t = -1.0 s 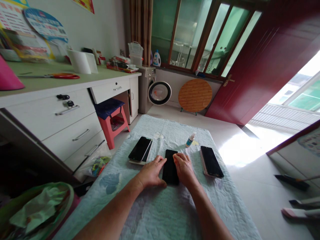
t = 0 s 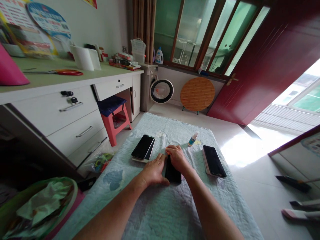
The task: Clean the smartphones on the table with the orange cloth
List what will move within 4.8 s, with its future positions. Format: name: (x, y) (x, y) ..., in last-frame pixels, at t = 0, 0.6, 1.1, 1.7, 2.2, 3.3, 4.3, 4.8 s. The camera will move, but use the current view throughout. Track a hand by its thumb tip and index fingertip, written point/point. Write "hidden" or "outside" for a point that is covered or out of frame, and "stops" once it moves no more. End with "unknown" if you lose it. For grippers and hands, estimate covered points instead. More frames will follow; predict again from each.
small orange cloth: (176, 164) (170, 181) (180, 164) (182, 159) (184, 185) (168, 183) (177, 184) (176, 177)
left hand: (168, 185)/(169, 159) (169, 184)/(170, 159) (168, 185)/(171, 159) (168, 185)/(171, 159) (169, 184)/(171, 159) (167, 172)/(170, 159) (168, 173)/(171, 159) (169, 182)/(171, 158)
right hand: (171, 153)/(165, 155) (174, 182)/(167, 187) (182, 167)/(177, 164) (184, 158)/(180, 155) (187, 185)/(180, 181) (170, 181)/(168, 182) (180, 183)/(178, 183) (180, 178)/(176, 178)

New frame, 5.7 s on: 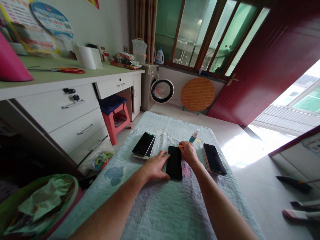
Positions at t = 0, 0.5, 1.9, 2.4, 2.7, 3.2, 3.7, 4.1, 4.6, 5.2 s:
small orange cloth: (181, 147) (173, 142) (170, 144) hidden hidden hidden hidden hidden (169, 162) (185, 159)
left hand: (168, 179)/(171, 156) (169, 180)/(173, 158) (170, 180)/(169, 148) (169, 179)/(165, 142) (169, 180)/(166, 143) (171, 180)/(166, 143) (171, 177)/(167, 143) (172, 179)/(168, 145) (172, 178)/(167, 144) (173, 179)/(171, 154)
right hand: (182, 146)/(178, 146) (175, 143)/(170, 141) (172, 144)/(168, 145) (169, 155)/(167, 159) (169, 168)/(167, 172) (170, 151)/(168, 155) (169, 172)/(167, 175) (171, 153)/(168, 157) (171, 162)/(167, 165) (188, 161)/(184, 160)

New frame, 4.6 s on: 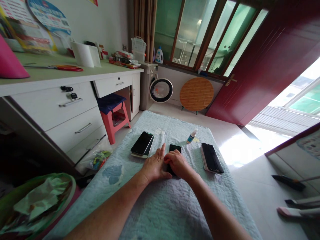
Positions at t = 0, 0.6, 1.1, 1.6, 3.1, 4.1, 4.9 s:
teal-backed smartphone: (174, 161) (175, 160) (175, 160) (174, 157) (173, 157) (171, 154) (171, 152)
small orange cloth: (167, 161) (183, 158) (183, 162) (184, 161) (183, 160) (179, 162) (180, 163)
left hand: (170, 177)/(165, 143) (171, 177)/(169, 153) (174, 180)/(172, 152) (172, 176)/(173, 154) (168, 176)/(172, 155) (176, 167)/(175, 156) (167, 158)/(167, 152)
right hand: (170, 161)/(165, 164) (186, 160)/(182, 158) (183, 159)/(181, 158) (183, 155)/(183, 154) (183, 154)/(183, 154) (179, 156)/(179, 155) (179, 157)/(178, 157)

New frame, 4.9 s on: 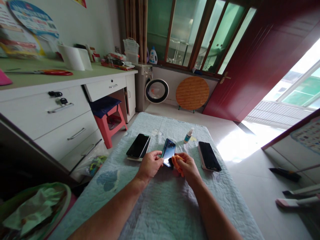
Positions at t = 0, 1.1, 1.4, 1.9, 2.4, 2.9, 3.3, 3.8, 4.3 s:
teal-backed smartphone: (168, 153) (169, 163) stops
small orange cloth: (177, 164) (173, 165) (171, 169) (173, 148) (173, 164) (174, 162) (177, 149) (180, 171) (180, 182)
left hand: (164, 159)/(164, 153) (166, 183)/(165, 165) (167, 183)/(164, 164) (169, 182)/(165, 164) stops
right hand: (175, 157)/(175, 157) (174, 166)/(171, 165) (171, 173)/(167, 174) (175, 150)/(172, 148) (175, 164)/(171, 164) (176, 162)/(174, 162) (178, 149)/(176, 149) (182, 166)/(177, 167) (181, 178)/(179, 179)

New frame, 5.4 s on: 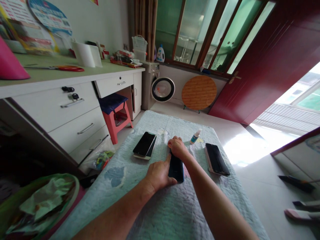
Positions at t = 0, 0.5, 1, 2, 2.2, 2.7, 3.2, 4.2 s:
small orange cloth: (170, 145) (181, 145) (174, 143) (169, 143) (172, 143) (178, 143) (172, 142) (179, 174)
right hand: (171, 145)/(169, 147) (182, 146)/(179, 146) (173, 145)/(171, 145) (172, 144)/(167, 144) (173, 145)/(169, 144) (181, 145)/(176, 142) (174, 143)/(169, 142) (180, 173)/(177, 178)

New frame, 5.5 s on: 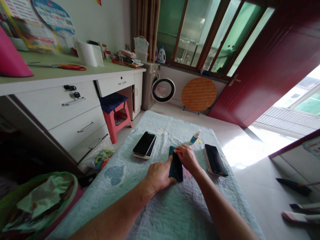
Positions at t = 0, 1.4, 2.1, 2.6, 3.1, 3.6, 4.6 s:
small orange cloth: (177, 151) (167, 161) (170, 147) (174, 169) (180, 157) (174, 173) (182, 179)
right hand: (178, 151)/(175, 153) (170, 161)/(165, 163) (173, 147)/(168, 149) (179, 169)/(173, 174) (182, 158)/(177, 159) (176, 172)/(171, 178) (184, 179)/(185, 182)

